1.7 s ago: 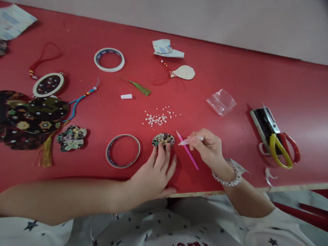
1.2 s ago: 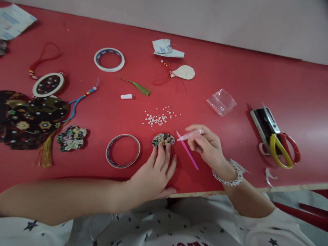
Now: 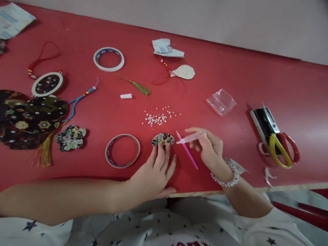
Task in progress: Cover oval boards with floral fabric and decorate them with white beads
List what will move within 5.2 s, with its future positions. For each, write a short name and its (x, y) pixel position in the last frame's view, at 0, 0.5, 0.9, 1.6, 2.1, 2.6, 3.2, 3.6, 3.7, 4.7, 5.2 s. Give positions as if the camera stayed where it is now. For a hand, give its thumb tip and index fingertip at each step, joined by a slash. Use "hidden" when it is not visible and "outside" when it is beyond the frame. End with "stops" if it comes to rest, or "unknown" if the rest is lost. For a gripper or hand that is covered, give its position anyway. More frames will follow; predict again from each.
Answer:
small clear glue tube: (191, 138) (189, 140) (190, 140) (190, 138) (188, 135) (188, 130) (185, 138) (184, 139) (184, 139) (187, 146) (189, 144)
right hand: (199, 133)/(186, 133) (200, 133)/(199, 148) (197, 133)/(201, 149) (199, 132)/(190, 143) (197, 132)/(186, 133) (187, 134)/(186, 129) (184, 136)/(183, 138) (182, 138)/(180, 139) (181, 138)/(179, 139) (185, 149)/(182, 144) (190, 147)/(190, 143)

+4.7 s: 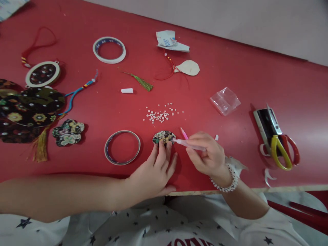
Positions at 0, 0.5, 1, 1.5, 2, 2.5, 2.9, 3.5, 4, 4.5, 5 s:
small clear glue tube: (191, 145) (192, 143) (192, 145) (198, 148) (194, 161) (193, 163) (191, 162) stops
left hand: (176, 187)/(175, 154) (176, 187)/(176, 154) (176, 187)/(177, 154) (176, 162)/(168, 154) (172, 153)/(176, 154) (171, 152)/(169, 153) (166, 151)/(169, 151) (167, 151)/(170, 154) (173, 155)/(169, 158) (172, 155)/(173, 155) (173, 156)/(175, 157)
right hand: (188, 148)/(185, 143) (193, 146)/(194, 142) (195, 148)/(195, 144) (196, 149)/(191, 142) (188, 161)/(187, 157) (185, 162)/(183, 157) (184, 163)/(182, 158) (184, 161)/(181, 157) (189, 161)/(185, 157) (192, 162)/(185, 158) (189, 162)/(183, 157)

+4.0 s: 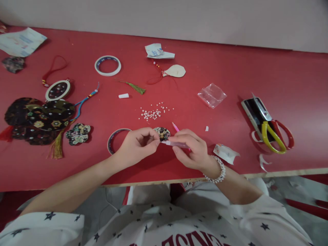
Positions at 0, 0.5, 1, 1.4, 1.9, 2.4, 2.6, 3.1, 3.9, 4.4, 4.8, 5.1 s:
small clear glue tube: (176, 144) (177, 144) (177, 144) (178, 143) (179, 143) (181, 132) (183, 130) (231, 126) (222, 115) (221, 115) (253, 119) (251, 172)
tiny white scrap: (207, 128) (207, 128) (207, 128) (207, 128) (207, 128) (207, 128) (207, 128) hidden hidden hidden hidden (231, 177)
left hand: (161, 142)/(157, 145) (159, 141)/(161, 143) (161, 143)/(163, 144) (155, 138)/(156, 143) (156, 137)/(163, 135) (178, 165)/(181, 167) (193, 186)/(196, 187) (196, 192)/(190, 193) (206, 158)/(209, 148) (209, 148)/(210, 135) (211, 150)/(215, 142) (221, 201)/(240, 199)
right hand: (175, 146)/(169, 141) (177, 146)/(170, 142) (175, 146)/(169, 142) (177, 145)/(170, 141) (180, 143)/(172, 141) (184, 132)/(177, 131) (184, 128)/(178, 127) (235, 128)/(225, 125) (225, 113)/(221, 117) (224, 114)/(221, 116) (243, 124)/(248, 117) (239, 174)/(232, 164)

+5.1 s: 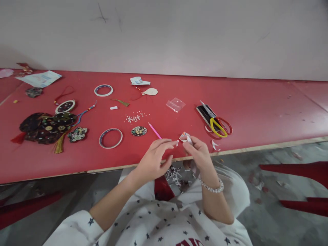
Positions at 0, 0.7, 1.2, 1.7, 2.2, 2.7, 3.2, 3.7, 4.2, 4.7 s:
small clear glue tube: (190, 141) (191, 162) (199, 167) (177, 148) (223, 136) (168, 121) (153, 123) (151, 129) stops
tiny white scrap: (176, 143) (173, 164) hidden hidden hidden hidden hidden hidden hidden hidden
left hand: (170, 156)/(176, 148) (158, 164)/(156, 162) (144, 158)/(144, 157) (177, 169)/(178, 156) (174, 183)/(187, 171) (146, 150)/(152, 141) (149, 160)/(150, 141) (148, 158)/(151, 142) (148, 156)/(150, 141) (148, 156)/(148, 140)
right hand: (183, 142)/(182, 139) (180, 161)/(177, 163) (196, 171)/(197, 164) (176, 150)/(175, 148) (221, 139)/(222, 130) (167, 125)/(165, 119) (151, 124)/(152, 123) (150, 129)/(151, 129) (150, 129)/(149, 124) (151, 127)/(151, 126)

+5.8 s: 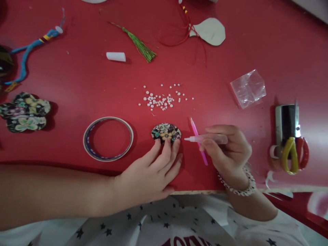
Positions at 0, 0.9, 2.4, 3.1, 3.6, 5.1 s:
small clear glue tube: (207, 139) (205, 137) (204, 141) (197, 136) (200, 134) (198, 137)
right hand: (201, 140)/(203, 134) (196, 143)/(202, 134) (208, 145)/(202, 138) (206, 139)/(197, 131) (210, 136)/(202, 130) (197, 138)/(194, 137)

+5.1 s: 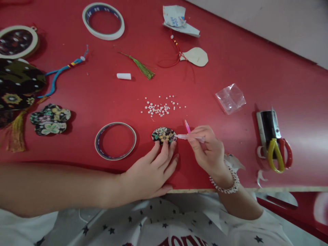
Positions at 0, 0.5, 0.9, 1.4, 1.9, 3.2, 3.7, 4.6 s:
small clear glue tube: (191, 137) (190, 138) (189, 137) (188, 140) (187, 139) (187, 138) (181, 141) (187, 138)
right hand: (190, 138)/(187, 138) (188, 141)/(188, 136) (184, 140)/(184, 133) (184, 138)/(183, 140) (183, 136)/(183, 141) (183, 137)/(184, 141) (184, 142)/(185, 148) (183, 137)/(182, 140)

